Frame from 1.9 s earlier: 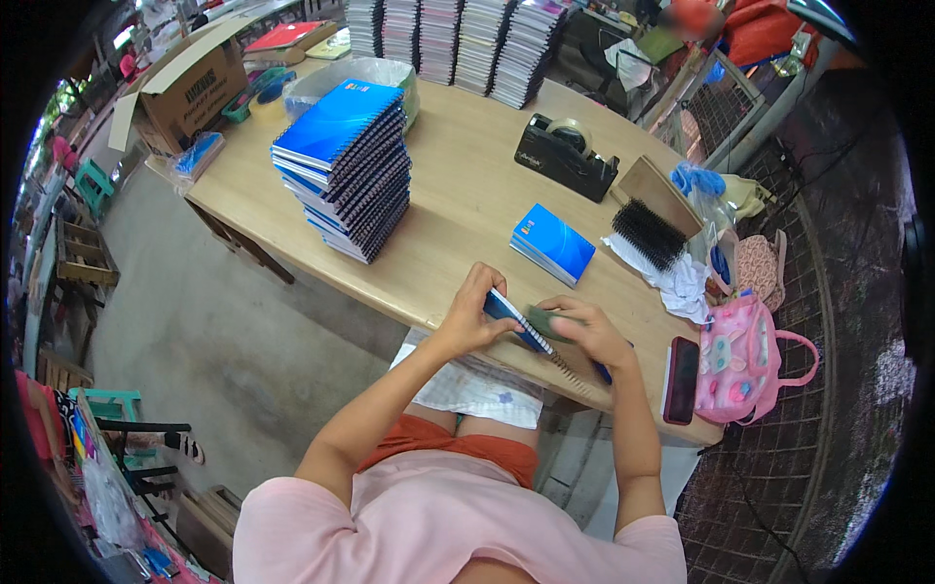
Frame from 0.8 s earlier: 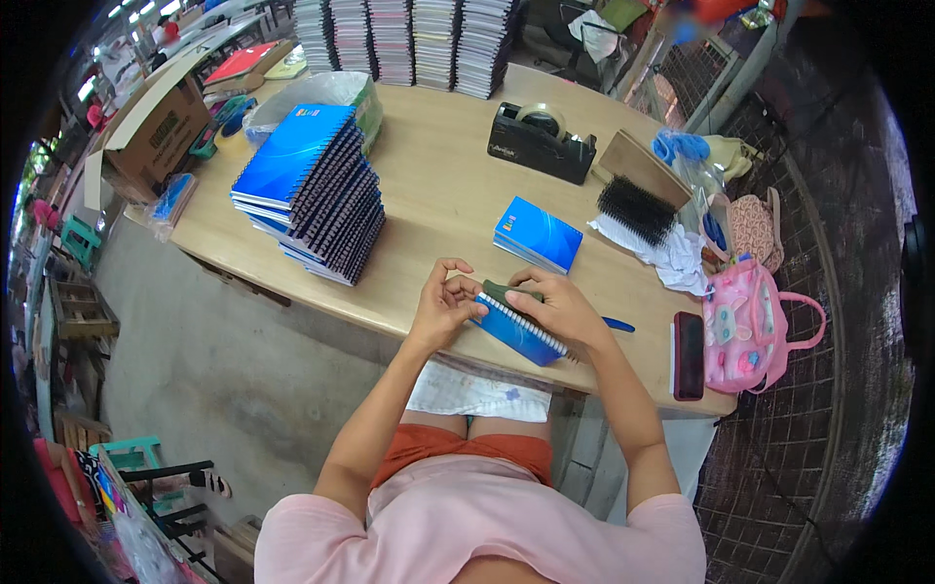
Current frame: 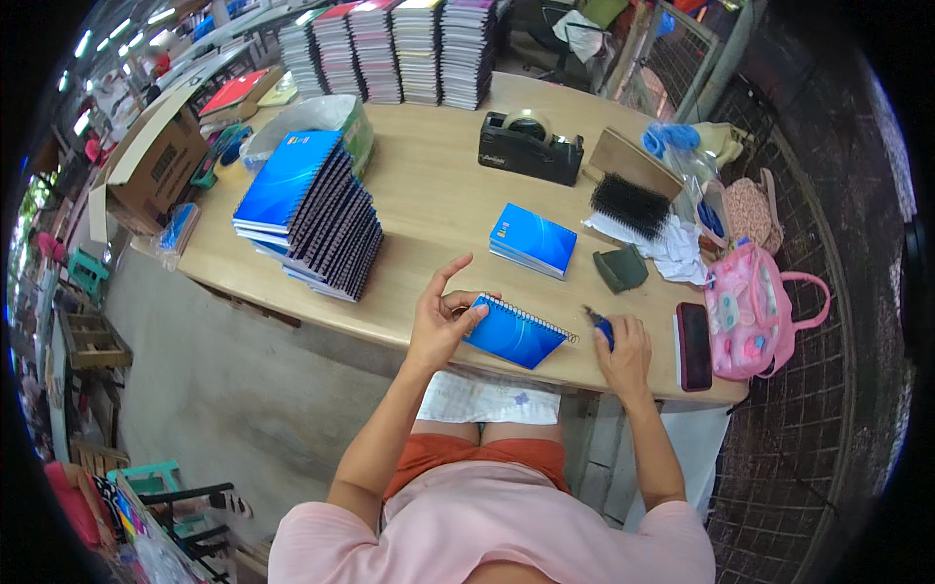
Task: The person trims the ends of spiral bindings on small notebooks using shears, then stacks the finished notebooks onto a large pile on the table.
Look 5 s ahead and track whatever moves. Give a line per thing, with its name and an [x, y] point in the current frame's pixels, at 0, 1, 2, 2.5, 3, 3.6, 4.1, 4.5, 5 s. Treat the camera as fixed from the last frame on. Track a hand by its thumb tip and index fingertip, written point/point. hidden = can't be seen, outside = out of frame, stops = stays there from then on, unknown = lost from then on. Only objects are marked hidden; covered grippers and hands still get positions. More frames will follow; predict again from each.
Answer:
small blue spiral notebook: [516, 333] [500, 294] [503, 353] [504, 355] [499, 351] [282, 86] [277, 92] [228, 237] [387, 318]
blue-handled shears: [600, 326] [585, 293] [543, 296] [544, 294] [554, 306] [594, 321] stops
white patterned cloth: [489, 400] [489, 400] [489, 400] [489, 400] [489, 400] [489, 400] [461, 393] [459, 413] [454, 429]
left hand: [487, 311]/[466, 260] [489, 323]/[468, 279] [497, 308]/[516, 280] [499, 306]/[505, 284] [495, 308]/[497, 288] [245, 86]/[245, 85] [231, 83]/[236, 73] [150, 157]/[168, 129] [328, 299]/[345, 219]
right hand: [592, 338]/[609, 317] [555, 308]/[563, 283] [549, 306]/[551, 273] [554, 298]/[548, 262] [542, 334]/[547, 295] [510, 434]/[500, 419] [514, 432]/[509, 410] [511, 464]/[493, 449] [421, 289]/[428, 226]

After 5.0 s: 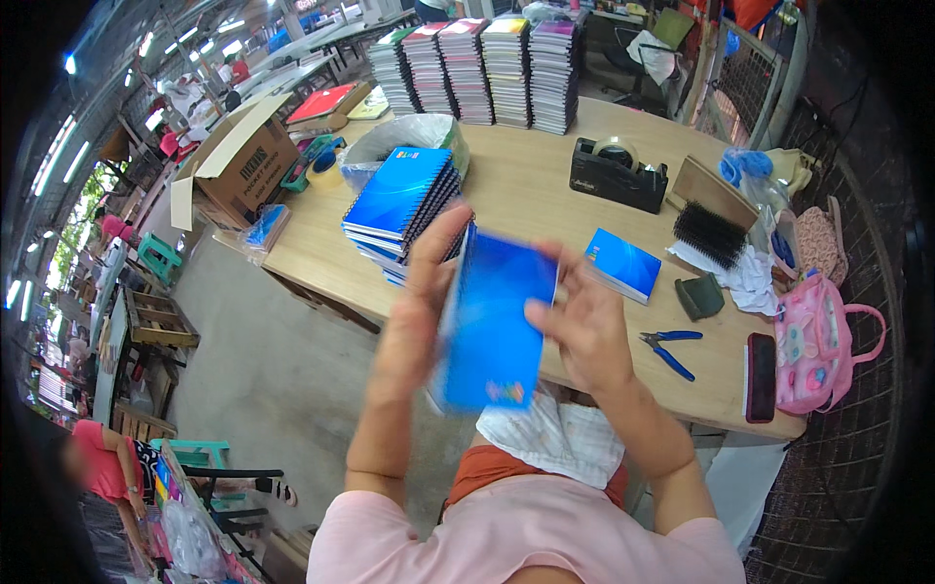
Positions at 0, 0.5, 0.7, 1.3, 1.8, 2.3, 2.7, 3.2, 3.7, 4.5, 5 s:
small blue spiral notebook: [494, 321] [392, 181] stops
small blue spiral notebook: [624, 263] [624, 263] [624, 263] [624, 263] [624, 263] [597, 272] [602, 337] stops
white patterned cloth: [552, 437] [552, 437] [537, 405] [576, 428] [567, 440] stops
black spiral coil: hidden hidden hidden hidden hidden hidden [644, 327] [662, 348] [675, 344] [666, 353] [672, 353]
left hand: [455, 296]/[468, 227] [343, 183]/[336, 160] [441, 380]/[442, 365] [462, 428]/[477, 420] [591, 240]/[575, 227] [558, 257]/[558, 228] [580, 329]/[574, 320] [590, 328]/[580, 319] [590, 328]/[580, 319] [588, 328]/[582, 319] [597, 333]/[584, 322]
right hand: [530, 297]/[536, 242] [450, 154]/[451, 130] [565, 425]/[564, 412] [658, 457]/[652, 442] [697, 335]/[698, 329] [710, 229]/[712, 226] [650, 332]/[649, 312] [654, 346]/[652, 337] [648, 347]/[648, 338] [648, 351]/[649, 341] [637, 350]/[643, 334]

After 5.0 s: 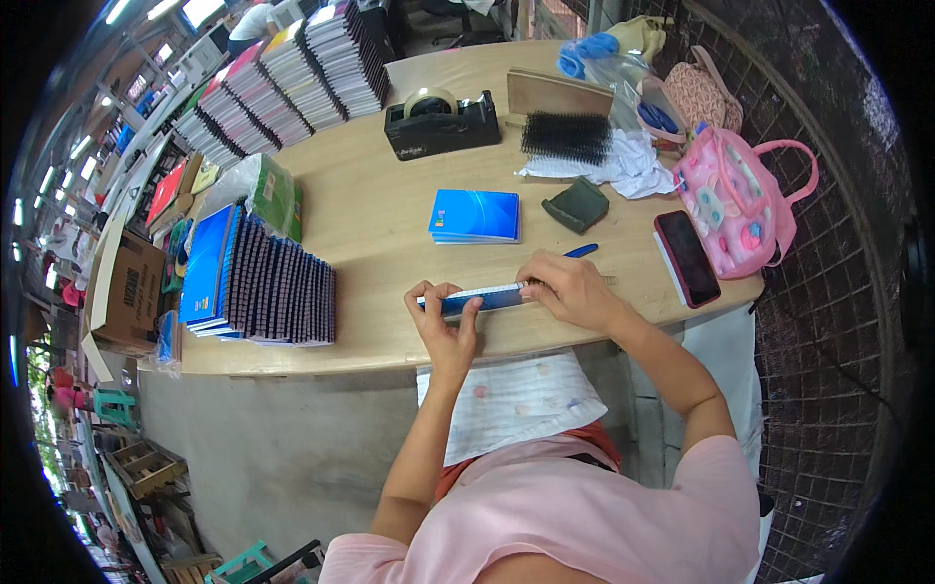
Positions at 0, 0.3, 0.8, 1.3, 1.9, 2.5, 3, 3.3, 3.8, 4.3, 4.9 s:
small blue spiral notebook: [476, 299] [478, 300] [482, 306] [488, 309] [491, 306] [499, 322] [495, 322] [494, 316] [489, 323] [493, 324] [496, 331]
dark green pad: [576, 204] [576, 204] [559, 204] [524, 266] [497, 283] [496, 277] [552, 217] [577, 196] stops
blue-handled shears: [576, 255] [576, 255] [576, 255] [576, 255] [576, 255] [576, 255] [576, 255] [565, 264] [576, 255] [576, 252] [480, 286]
black spiral coil: [564, 283] [562, 291] [564, 302] [552, 310] [535, 309] [521, 312] [509, 306] [504, 294] [498, 298] [506, 301] [512, 309]
left hand: [476, 298]/[456, 295] [479, 299]/[460, 295] [493, 308]/[459, 294] [496, 309]/[458, 292] [490, 306]/[454, 284] [458, 301]/[428, 271] [457, 304]/[427, 269] [453, 300]/[415, 259] [447, 307]/[407, 264] [458, 305]/[417, 260] [466, 306]/[424, 255]
right hand: [524, 298]/[523, 279] [518, 300]/[525, 287] [553, 226]/[557, 209] [525, 285]/[511, 276] [502, 289]/[498, 278] [492, 287]/[493, 277] [541, 242]/[545, 221] [562, 280]/[577, 243] [577, 271]/[597, 233] [581, 269]/[584, 232] [506, 289]/[487, 263]

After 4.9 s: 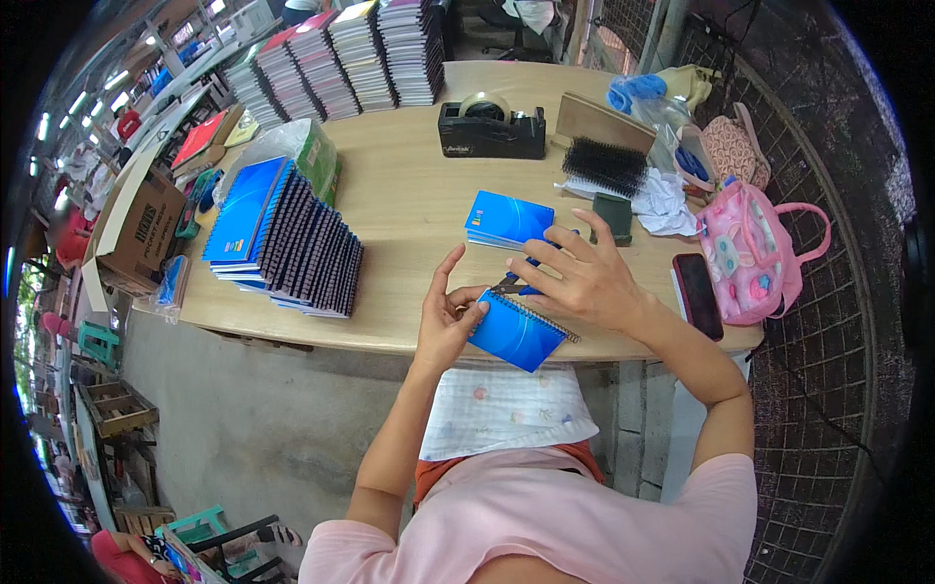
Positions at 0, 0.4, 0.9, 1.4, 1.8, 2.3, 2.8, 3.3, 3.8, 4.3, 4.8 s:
small blue spiral notebook: [517, 331] [509, 329] [509, 312] [491, 338] [488, 341] [495, 343] [330, 251] [243, 131] [253, 190] [246, 203] [246, 203]
small blue spiral notebook: [510, 219] [510, 219] [510, 219] [510, 219] [510, 219] [510, 219] [510, 219] [510, 219] [510, 219] [507, 223] [486, 244]
blue-handled shears: [523, 280] [521, 290] [552, 290] [527, 280] [522, 287] [524, 282] [634, 259] [635, 276] [597, 299] [601, 306] [601, 306]
black spiral coil: [533, 314] [525, 311] [529, 284] [510, 326] [505, 329] [512, 327] [332, 218] [235, 107] hidden hidden hidden
left hand: [491, 303]/[459, 248] [480, 303]/[442, 250] [507, 332]/[496, 300] [480, 304]/[491, 264] [478, 309]/[481, 271] [484, 305]/[479, 272] [269, 200]/[255, 159] [211, 124]/[207, 111] [259, 266]/[254, 220] [478, 202]/[462, 194] [443, 244]/[447, 208]
right hand: [535, 293]/[524, 264] [533, 302]/[535, 270] [519, 317]/[536, 288] [532, 300]/[533, 257] [535, 300]/[528, 271] [535, 286]/[522, 262] [611, 281]/[616, 232] [624, 294]/[626, 261] [590, 322]/[600, 279] [598, 209]/[597, 201] [605, 155]/[601, 141]

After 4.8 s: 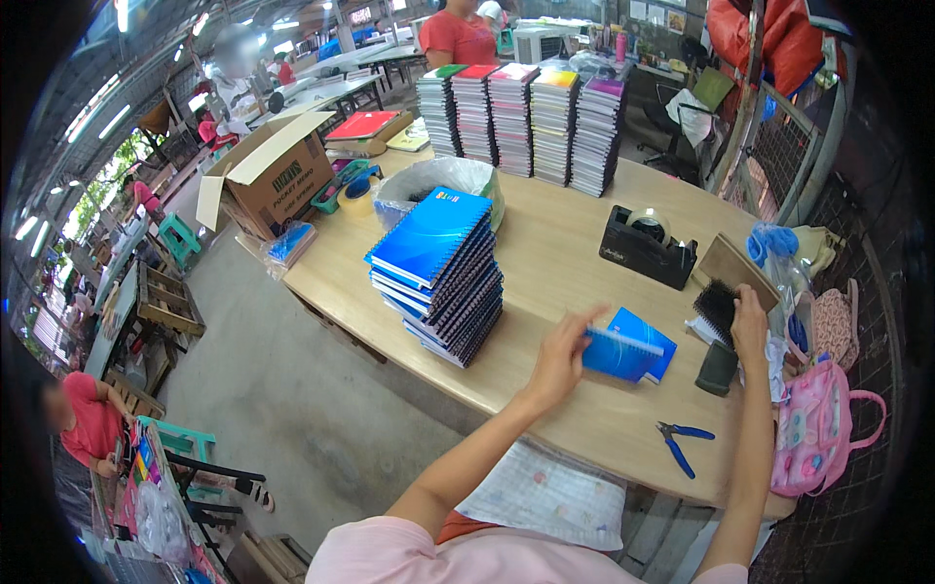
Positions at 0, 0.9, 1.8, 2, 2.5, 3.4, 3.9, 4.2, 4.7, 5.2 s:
small blue spiral notebook: [619, 355] [613, 400] [612, 407] [603, 411] [612, 414] [622, 421] [622, 430] [627, 438] [621, 426] [616, 439]
dark green pad: [717, 369] [717, 369] [717, 369] [711, 371] [679, 420] [664, 418] [658, 411] [660, 391] [723, 383] [723, 383]
blue-handled shears: [678, 441] [678, 441] [678, 441] [678, 441] [678, 441] [678, 441] [678, 441] [678, 441] [690, 436] [678, 396]
black spiral coil: hidden [677, 418] [666, 425] [663, 437] [668, 442] [655, 449] [644, 439] [645, 438] [642, 417] [642, 435]
left hand: [585, 340]/[604, 312] [605, 394]/[601, 382] [615, 407]/[600, 388] [613, 414]/[593, 388] [622, 420]/[608, 391] [623, 422]/[613, 394] [611, 398]/[603, 361] [616, 406]/[610, 364] [610, 398]/[605, 341] [614, 407]/[600, 336]
right hand: [737, 306]/[739, 291] [666, 416]/[666, 409] [697, 382]/[718, 339] [699, 392]/[697, 368] [660, 420]/[653, 416] [656, 404]/[651, 403] [652, 401]/[644, 397] [657, 393]/[657, 383] [680, 442]/[696, 420] [663, 411]/[669, 386]

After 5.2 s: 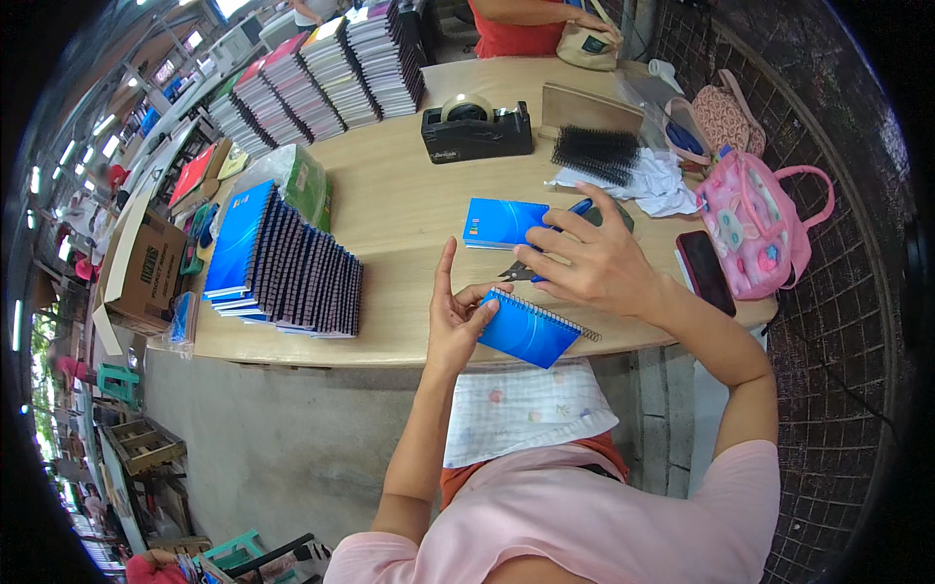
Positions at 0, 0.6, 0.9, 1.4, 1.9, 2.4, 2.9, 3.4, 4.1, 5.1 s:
small blue spiral notebook: [526, 330] [521, 325] [491, 277] [510, 321] [509, 338] [507, 336] [513, 329] [199, 160] [495, 350] [244, 237]
blue-handled shears: [535, 261] [529, 291] [560, 296] [560, 291] [530, 271] [533, 269] [529, 296] [654, 254] [392, 359] [610, 290]
black spiral coil: [548, 314] [530, 300] [517, 256] [526, 307] [526, 325] [523, 320] [529, 315] [189, 128] [468, 366] hidden
left hand: [500, 301]/[449, 243] [492, 297]/[431, 250] [512, 330]/[471, 293] [494, 290]/[487, 253] [497, 302]/[496, 265] [494, 299]/[482, 265] [498, 299]/[483, 267] [153, 154]/[151, 153] [395, 291]/[408, 257] [439, 234]/[427, 216]
right hand: [545, 282]/[532, 254] [537, 299]/[539, 275] [554, 277]/[549, 281] [544, 311]/[550, 268] [538, 289]/[534, 251] [550, 274]/[536, 246] [540, 308]/[535, 280] [639, 261]/[636, 225] [494, 328]/[446, 299] [607, 306]/[613, 272]

